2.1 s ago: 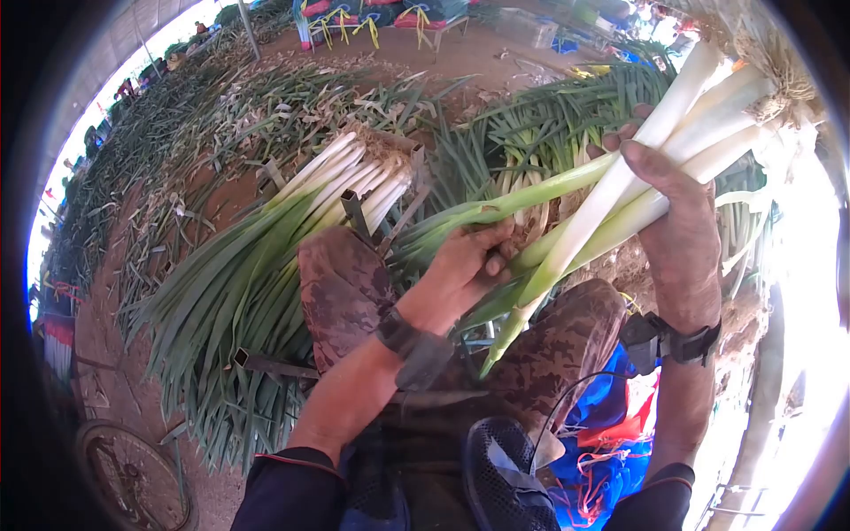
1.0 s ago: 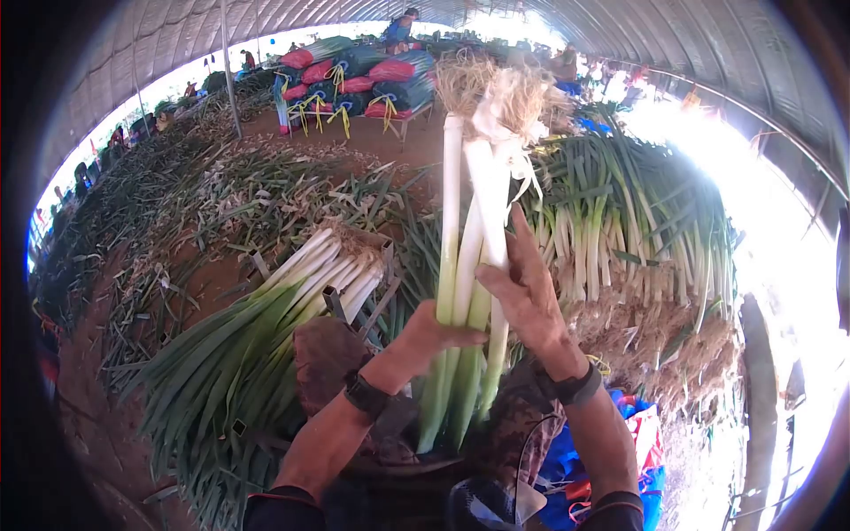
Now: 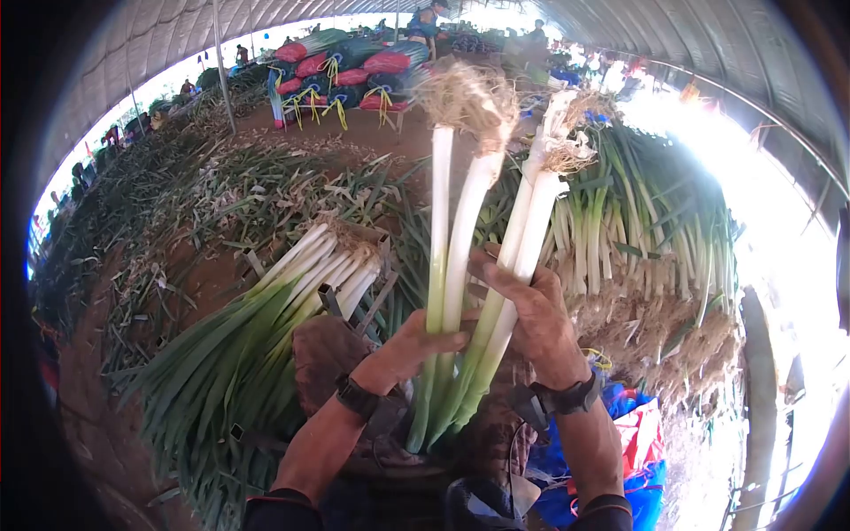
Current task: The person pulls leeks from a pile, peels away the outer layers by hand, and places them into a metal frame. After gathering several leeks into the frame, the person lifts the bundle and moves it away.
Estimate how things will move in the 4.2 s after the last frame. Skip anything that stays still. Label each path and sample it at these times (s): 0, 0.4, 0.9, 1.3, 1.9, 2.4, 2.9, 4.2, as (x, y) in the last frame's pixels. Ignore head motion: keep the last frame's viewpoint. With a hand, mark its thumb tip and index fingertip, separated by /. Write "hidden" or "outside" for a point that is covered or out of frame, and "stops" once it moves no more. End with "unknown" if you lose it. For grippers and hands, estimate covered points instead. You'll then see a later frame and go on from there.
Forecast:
bunch of leeks: (478, 281) (494, 295) (506, 251) (294, 285) (164, 308) (281, 286) (284, 285) hidden
left hand: (467, 342)/(476, 313) (488, 362)/(501, 322) (499, 290)/(452, 214) (298, 50)/outside (149, 336)/(149, 289) (296, 304)/(286, 274) (298, 327)/(302, 299) (291, 330)/(293, 292)
right hand: (495, 269)/(487, 249) (477, 300)/(467, 260) (507, 223)/(492, 184) unknown

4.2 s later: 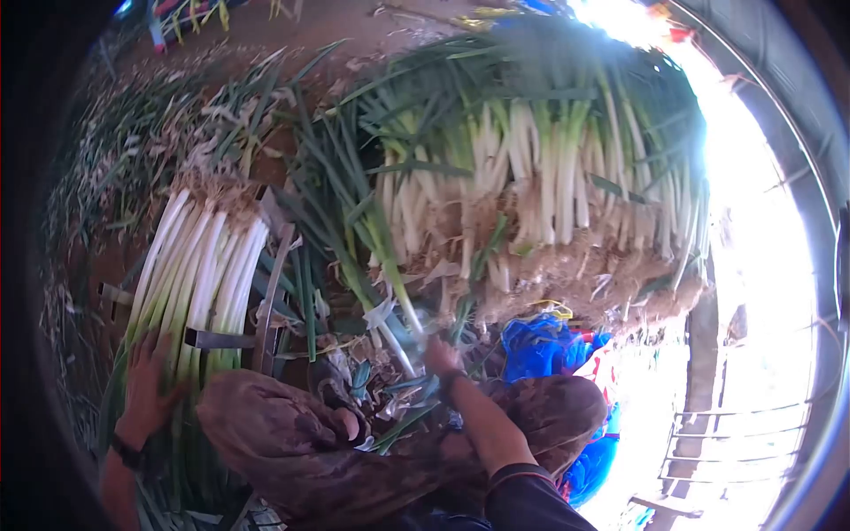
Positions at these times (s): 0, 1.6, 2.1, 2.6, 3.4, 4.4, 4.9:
bunch of leeks: (385, 259) hidden (356, 251) (335, 276) (367, 290) (340, 318) (341, 314)

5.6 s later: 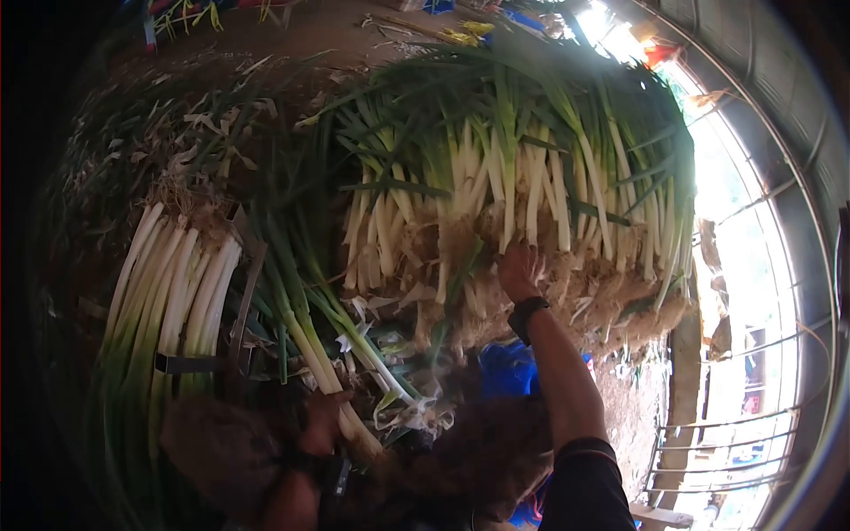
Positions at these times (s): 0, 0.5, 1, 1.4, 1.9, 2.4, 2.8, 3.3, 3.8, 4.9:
bunch of leeks: (303, 339) (313, 329) (311, 327) (311, 328) (333, 355) (332, 404) (331, 414) (327, 479) (311, 438) outside
left hand: (348, 392)/(344, 388) (360, 386)/(350, 374) (360, 388)/(349, 375) (360, 386)/(348, 373) (368, 427)/(367, 420) (364, 478)/(367, 465) (364, 479)/(367, 457) outside/(359, 516) outside outside
right hand: (498, 250)/(511, 229) (638, 202)/(629, 201) (603, 249)/(609, 254) (523, 214)/(533, 213) (402, 470)/(398, 453) (381, 516)/(376, 502) outside (359, 448)/(349, 419) (352, 353)/(354, 351) unknown

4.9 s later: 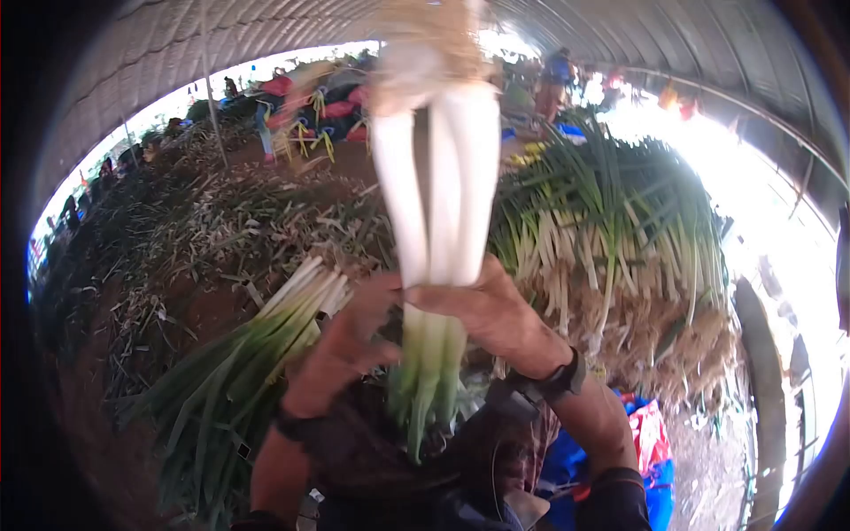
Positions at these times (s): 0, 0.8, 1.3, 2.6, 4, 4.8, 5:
bunch of leeks: (436, 312) (459, 330) (471, 327) (216, 395) (312, 326) hidden hidden
left hand: (403, 346)/(403, 292) (461, 329)/(462, 320) (487, 373)/(492, 349) (215, 425)/(207, 414) (319, 356)/(313, 346) (317, 367)/(311, 349) (317, 365)/(312, 341)
right hand: (411, 306)/(396, 266) (461, 258)/(447, 249) (464, 282)/(446, 268) (272, 398)/(264, 387) (343, 297)/(342, 300) (355, 297)/(348, 296) (359, 314)/(348, 294)

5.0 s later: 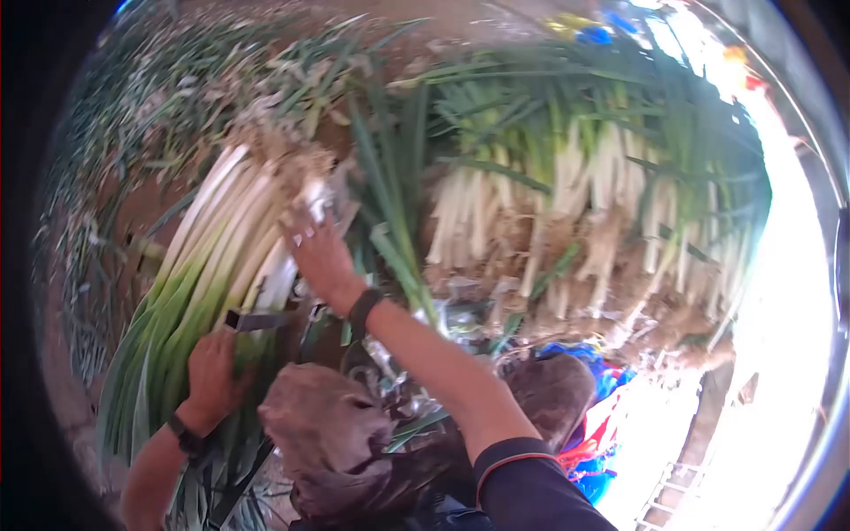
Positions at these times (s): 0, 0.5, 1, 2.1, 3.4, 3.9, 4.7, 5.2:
bunch of leeks: hidden hidden hidden (685, 212) (468, 228) (457, 239) (472, 266) (467, 254)
left hand: (249, 370)/(232, 335) (171, 406)/(159, 377) (154, 488)/(141, 455) (554, 396)/(562, 374) (505, 323)/(498, 317) (496, 312)/(482, 298) (491, 319)/(486, 308) (476, 322)/(473, 299)
right hand: (305, 254)/(284, 221) (608, 252)/(611, 247) (659, 280)/(663, 277) (663, 269)/(670, 261) (615, 198)/(619, 194) (615, 186)/(623, 173) (483, 371)/(488, 344) (613, 203)/(626, 194)

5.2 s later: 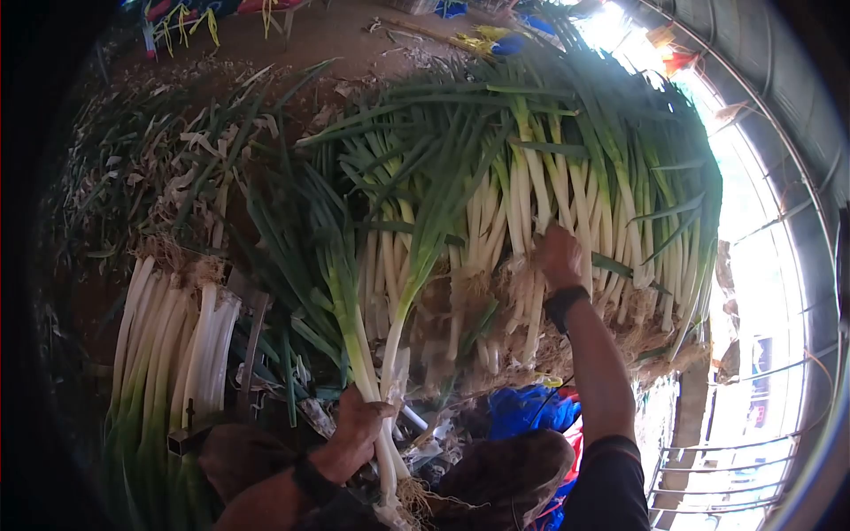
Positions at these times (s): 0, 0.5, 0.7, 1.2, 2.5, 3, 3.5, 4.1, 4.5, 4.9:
bunch of leeks: (372, 342) (386, 343) (380, 346) (374, 341) (381, 346) (375, 349) (394, 408) (355, 492) outside outside
left hand: (393, 411)/(388, 386) (413, 396)/(404, 380) (409, 407)/(403, 392) (395, 396)/(388, 369) (409, 399)/(401, 384) (402, 406)/(395, 385) (403, 463)/(407, 442) outside/(381, 526) outside outside
right hand: (535, 243)/(550, 227) (407, 435)/(418, 410) (415, 459)/(411, 443) (472, 430)/(461, 417) (474, 331)/(468, 324) (561, 238)/(560, 239) (435, 493)/(426, 479) (425, 525)/(418, 509) outside (345, 435)/(346, 420)

